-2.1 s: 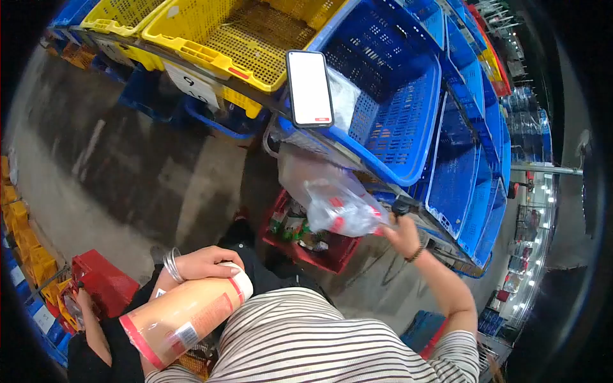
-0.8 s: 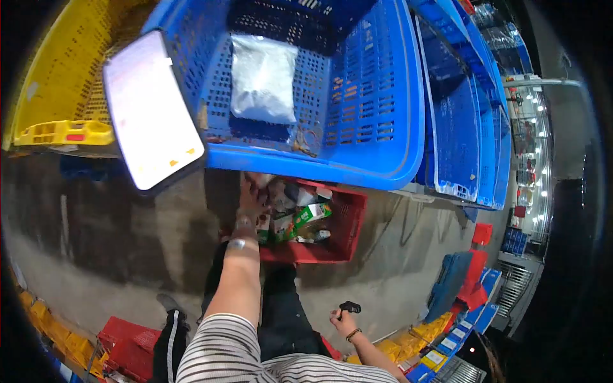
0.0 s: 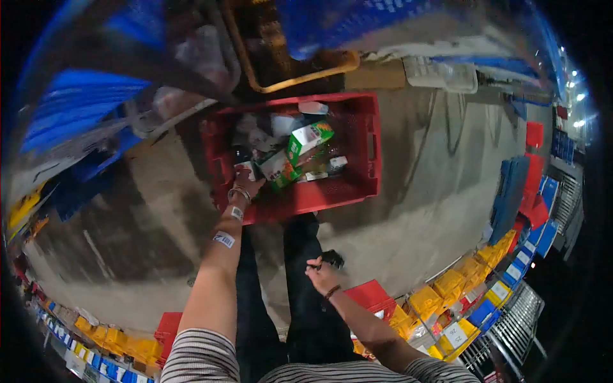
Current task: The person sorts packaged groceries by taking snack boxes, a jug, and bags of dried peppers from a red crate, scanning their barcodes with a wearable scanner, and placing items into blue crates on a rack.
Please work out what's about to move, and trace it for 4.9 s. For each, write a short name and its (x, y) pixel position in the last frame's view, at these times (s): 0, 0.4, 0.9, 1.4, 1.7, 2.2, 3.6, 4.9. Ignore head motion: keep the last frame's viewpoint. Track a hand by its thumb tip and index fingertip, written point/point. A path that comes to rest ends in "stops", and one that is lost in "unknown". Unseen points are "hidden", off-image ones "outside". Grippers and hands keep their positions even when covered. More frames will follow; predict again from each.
green and white snack box: (310, 140) (313, 135) (314, 134) (315, 140) (314, 187) (392, 311) outside outside
left hand: (263, 181)/(250, 167) (308, 145)/(291, 134) (313, 149)/(296, 130) (313, 155)/(299, 138) (300, 189)/(300, 181) (427, 280)/(430, 283) unknown
right hand: (308, 272)/(312, 265) (332, 283)/(339, 274) (366, 193)/(361, 182) (356, 162)/(352, 158) (398, 191)/(393, 189) (501, 312)/(491, 299) unknown

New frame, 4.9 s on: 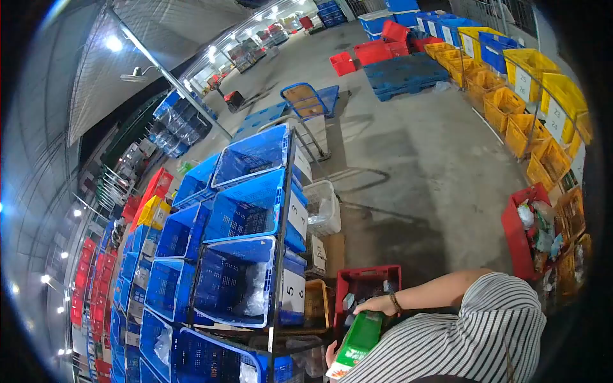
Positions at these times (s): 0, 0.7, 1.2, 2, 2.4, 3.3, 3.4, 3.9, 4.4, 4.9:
green and white snack box: (356, 345) (364, 345) (355, 354) outside (364, 354) (353, 291) (345, 262) (276, 149) (268, 152) hidden
left hand: (332, 342)/(349, 339) (339, 346)/(357, 339) (324, 374)/(337, 363) outside (350, 376)/(356, 365) (345, 322)/(355, 315) (348, 313)/(355, 304) (350, 344)/(351, 341) (345, 292)/(348, 289) (394, 308)/(398, 310)
right hand: (353, 313)/(357, 321) (363, 312)/(366, 323) (355, 321)/(355, 331) (325, 376)/(330, 380) (348, 329)/(354, 330) (357, 275)/(358, 280) (350, 248)/(350, 252) (281, 141)/(280, 145) (272, 145)/(272, 148) (315, 189)/(320, 189)

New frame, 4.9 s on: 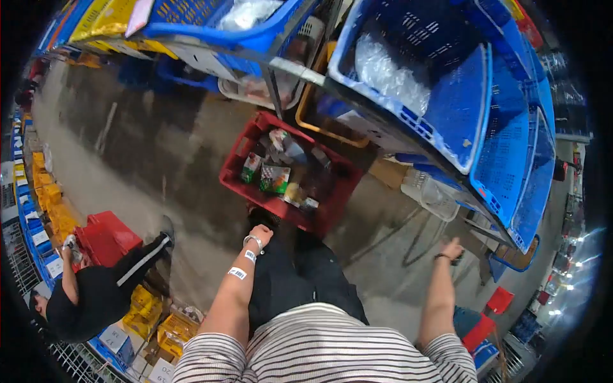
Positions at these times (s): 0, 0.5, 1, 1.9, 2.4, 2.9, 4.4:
green and white snack box: (251, 168) (251, 168) (252, 167) (250, 180) (250, 202) (235, 220) (229, 29)
green and white snack box: (275, 179) (275, 179) (275, 182) (283, 187) (291, 216) (277, 225) (276, 2)
left hand: (272, 232)/(268, 232) (263, 182)/(249, 173) (257, 171)/(246, 167) (252, 175)/(251, 174) (242, 203)/(242, 200) (232, 223)/(245, 212) (221, 195)/(227, 200)
right hand: (458, 237)/(453, 240) (295, 193)/(301, 186) (284, 178)/(286, 181) (290, 184)/(295, 187) (301, 217)/(299, 214) (292, 235)/(292, 223) (341, 74)/(361, 72)

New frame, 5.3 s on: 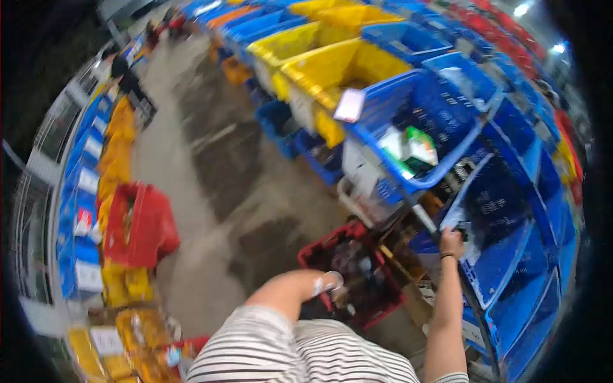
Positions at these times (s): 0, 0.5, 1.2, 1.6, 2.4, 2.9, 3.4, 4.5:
left hand: (340, 302)/(339, 295) (397, 319)/(406, 315) (215, 84)/(206, 64) (257, 239)/(252, 239) (271, 290)/(269, 287) (274, 293)/(272, 289) (285, 296)/(282, 292) (277, 297)/(275, 294)

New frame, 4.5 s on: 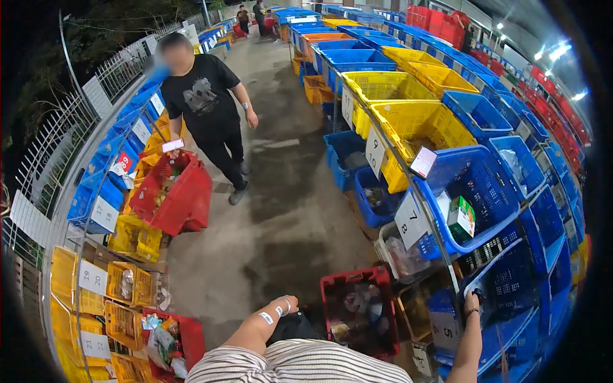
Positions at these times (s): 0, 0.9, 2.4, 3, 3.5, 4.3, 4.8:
dark jug with red label and cap: hidden hidden (375, 305) (360, 298) (354, 320) (376, 330) (365, 342)
left hand: (297, 309)/(295, 306) (372, 229)/(372, 221) (382, 307)/(374, 308) (355, 294)/(353, 284) (357, 295)/(352, 276) (345, 329)/(359, 325) (331, 340)/(347, 336)
right hand: (469, 289)/(469, 296) (470, 290)/(471, 296) (459, 295)/(465, 293) (463, 296)/(474, 296) (386, 316)/(375, 311) (444, 349)/(457, 339) (445, 370)/(447, 359)

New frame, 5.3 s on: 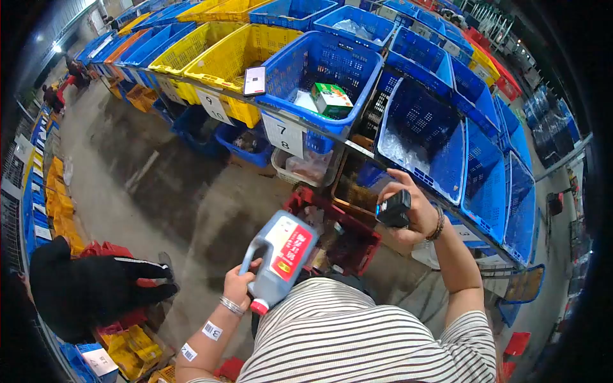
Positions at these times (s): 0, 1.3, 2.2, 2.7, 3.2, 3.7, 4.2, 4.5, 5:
dark jug with red label and cap: (281, 259) (236, 294) (247, 138) stops
red plastic crate: (330, 235) (330, 235) (330, 235) (330, 235) (330, 235) (316, 237) (311, 238) (312, 241) (304, 235)
left hand: (254, 276)/(258, 264) (234, 301)/(230, 297) (251, 142)/(244, 138) (256, 177)/(255, 173) (261, 224)/(257, 219) (278, 222)/(270, 218) (277, 227)/(270, 217) (273, 228)/(265, 219) (263, 227)/(255, 222)
right hand: (394, 232)/(386, 219) (343, 164)/(350, 147) (343, 117)/(348, 116) (349, 121)/(357, 113) (334, 124)/(339, 118) (317, 232)/(327, 233) (307, 225)/(315, 220) (306, 224)/(313, 218) (301, 223)/(307, 216)

